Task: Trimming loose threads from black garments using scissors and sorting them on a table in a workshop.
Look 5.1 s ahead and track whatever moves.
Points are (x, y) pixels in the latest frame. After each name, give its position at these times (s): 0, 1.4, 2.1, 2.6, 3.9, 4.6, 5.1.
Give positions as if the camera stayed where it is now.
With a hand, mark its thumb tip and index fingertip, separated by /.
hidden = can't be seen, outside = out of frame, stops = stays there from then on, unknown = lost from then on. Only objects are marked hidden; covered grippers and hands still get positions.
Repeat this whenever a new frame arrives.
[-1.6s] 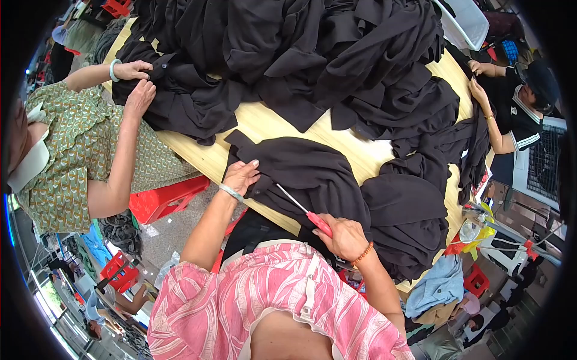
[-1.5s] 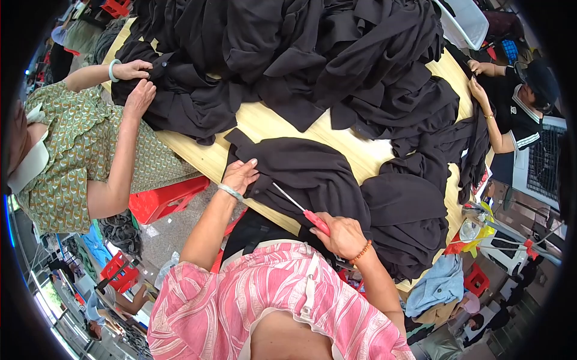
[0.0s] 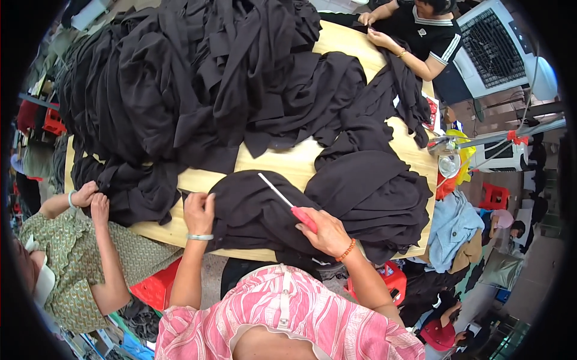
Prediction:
red air blow gun: (303, 218) (310, 217) (298, 256) (299, 249) (270, 252) (321, 190) (321, 190)
black buttoned garment: (257, 209) (210, 222) stops
black buttoned garment: (316, 94) (242, 178) (245, 181) (246, 179) (257, 163) (268, 155) (268, 164)
left hand: (216, 196)/(210, 197) (237, 252)/(228, 245) (228, 245)/(224, 241) (241, 246)/(239, 248) (198, 222)/(203, 217) (245, 204)/(255, 203) (251, 234)/(254, 222)
right hand: (299, 228)/(300, 211) (309, 228)/(306, 211) (305, 262)/(298, 248) (306, 256)/(300, 244) (279, 257)/(273, 243) (274, 214)/(277, 193) (267, 234)/(263, 229)

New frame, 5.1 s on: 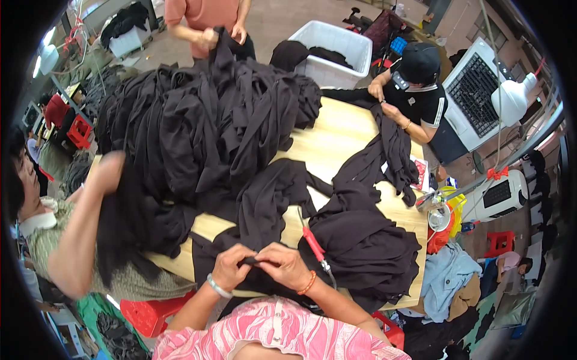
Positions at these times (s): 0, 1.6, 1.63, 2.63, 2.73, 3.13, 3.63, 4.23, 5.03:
black buttoned garment: (269, 202) (261, 203) (262, 201) (260, 208) (264, 202) (272, 198) (271, 205) (260, 203) (256, 208)
left hand: (249, 261)/(253, 251) (265, 256)/(262, 254) (267, 257)/(264, 255) (250, 271)/(250, 266) (248, 267)/(248, 262) (256, 254)/(257, 249) (249, 253)/(251, 245) (255, 244)/(257, 244) (224, 255)/(219, 239)
right hand: (262, 262)/(260, 256) (273, 258)/(276, 250) (276, 259)/(278, 250) (260, 274)/(262, 269) (261, 270)/(263, 266) (269, 253)/(270, 248) (284, 248)/(288, 246) (265, 253)/(266, 253) (315, 254)/(319, 242)

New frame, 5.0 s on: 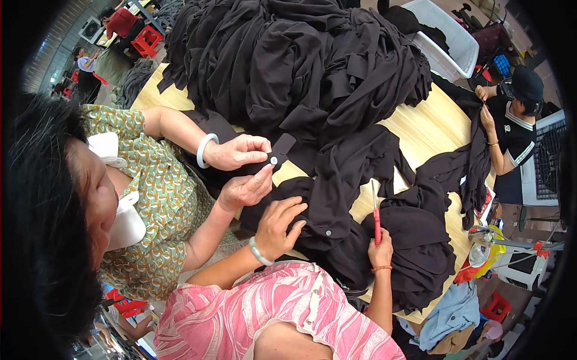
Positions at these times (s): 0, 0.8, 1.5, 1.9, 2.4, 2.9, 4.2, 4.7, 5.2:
red air blow gun: (377, 225) (318, 233) (352, 231) (350, 231) (345, 230) (345, 230) (356, 214) (362, 218) (362, 218)
left hand: (302, 223)/(304, 205) (266, 175)/(265, 151) (289, 222)/(294, 217) (290, 230)/(296, 224) (285, 232)/(294, 227) (286, 231)/(293, 227) (317, 217)/(324, 213) (320, 213)/(328, 211) (332, 216)/(338, 213)
right hand: (373, 238)/(381, 228) (325, 241)/(324, 229) (351, 237)/(354, 227) (347, 239)/(352, 229) (342, 239)/(347, 227) (341, 239)/(346, 228) (351, 239)/(362, 230) (396, 239)/(395, 234) (484, 237)/(485, 235)

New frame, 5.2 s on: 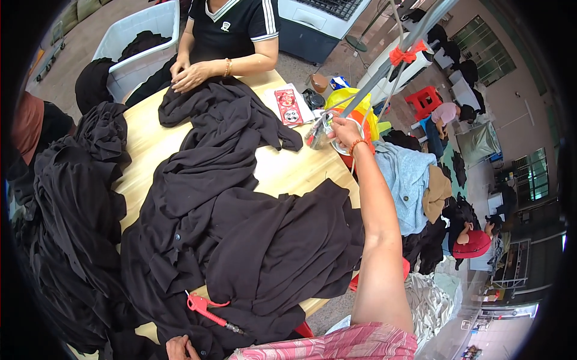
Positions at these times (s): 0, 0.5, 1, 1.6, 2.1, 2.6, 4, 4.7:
thin metal utensil: (341, 132) (336, 124) (339, 115) hidden hidden hidden (350, 144) (350, 144)
left hand: (187, 342)/(185, 336) (188, 327)/(187, 323) (188, 326)/(188, 321) (195, 332)/(192, 327) outside outside (135, 343)/(124, 336) (254, 338)/(261, 321)
right hand: (331, 124)/(331, 119) (332, 132)/(332, 134) (336, 113)/(334, 113) (330, 186)/(330, 190) (211, 268)/(205, 268) (131, 355)/(114, 351) (143, 336)/(136, 333) (264, 293)/(260, 286)

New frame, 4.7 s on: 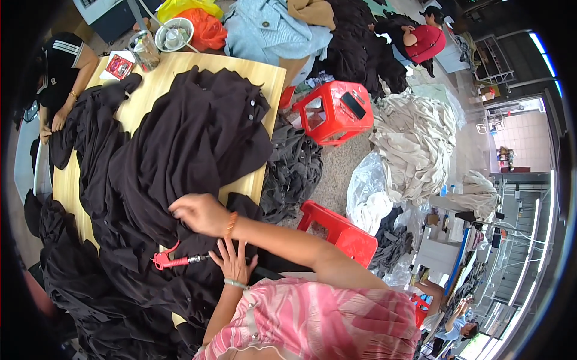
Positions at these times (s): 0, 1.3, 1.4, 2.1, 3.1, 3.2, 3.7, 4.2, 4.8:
red air blow gun: (170, 261) (170, 261) (170, 261) (170, 261) (170, 261) (170, 261) (170, 261) (170, 261) (172, 236)
small thread snips: hidden hidden hidden (185, 338) (173, 330) (169, 336) outside hidden hidden
left hand: (255, 258)/(239, 237) (230, 262)/(213, 259) (230, 256)/(214, 253) (265, 223)/(242, 211) (252, 229)/(241, 216) (248, 248)/(238, 233) (190, 347)/(186, 341) (208, 354)/(200, 346) (211, 301)/(195, 304)
right hand: (179, 211)/(174, 207) (349, 108)/(348, 104) (353, 107)/(352, 105) (194, 290)/(189, 288) (179, 288)/(177, 286) (176, 297)/(177, 297) (181, 351)/(184, 350) (164, 298)/(165, 298) (189, 242)/(189, 235)

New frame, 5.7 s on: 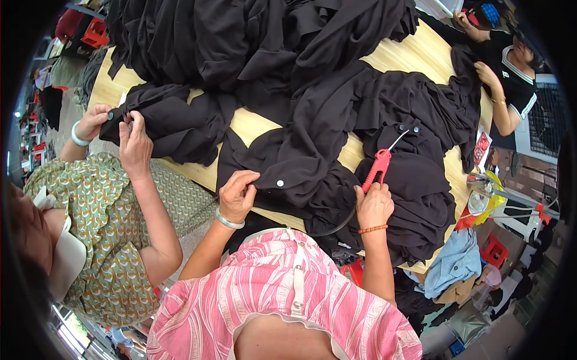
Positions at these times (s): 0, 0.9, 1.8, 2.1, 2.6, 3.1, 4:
red air blow gun: (378, 168) (364, 165) stops
black buttoned garment: (311, 135) (323, 119) (320, 116) (324, 111) (332, 112) (331, 110) (337, 117)
left hand: (250, 184)/(256, 175) (269, 177)/(275, 172) (295, 193)/(297, 188) (297, 185)/(297, 182) (289, 178)/(288, 150) (290, 185)/(294, 178) (286, 182)/(291, 168)
right hand: (355, 188)/(371, 188) (280, 188)/(283, 186) (312, 180)/(314, 180) (310, 185)/(310, 182) (304, 191)/(308, 181) (305, 190)/(308, 180) (297, 183)/(301, 179)

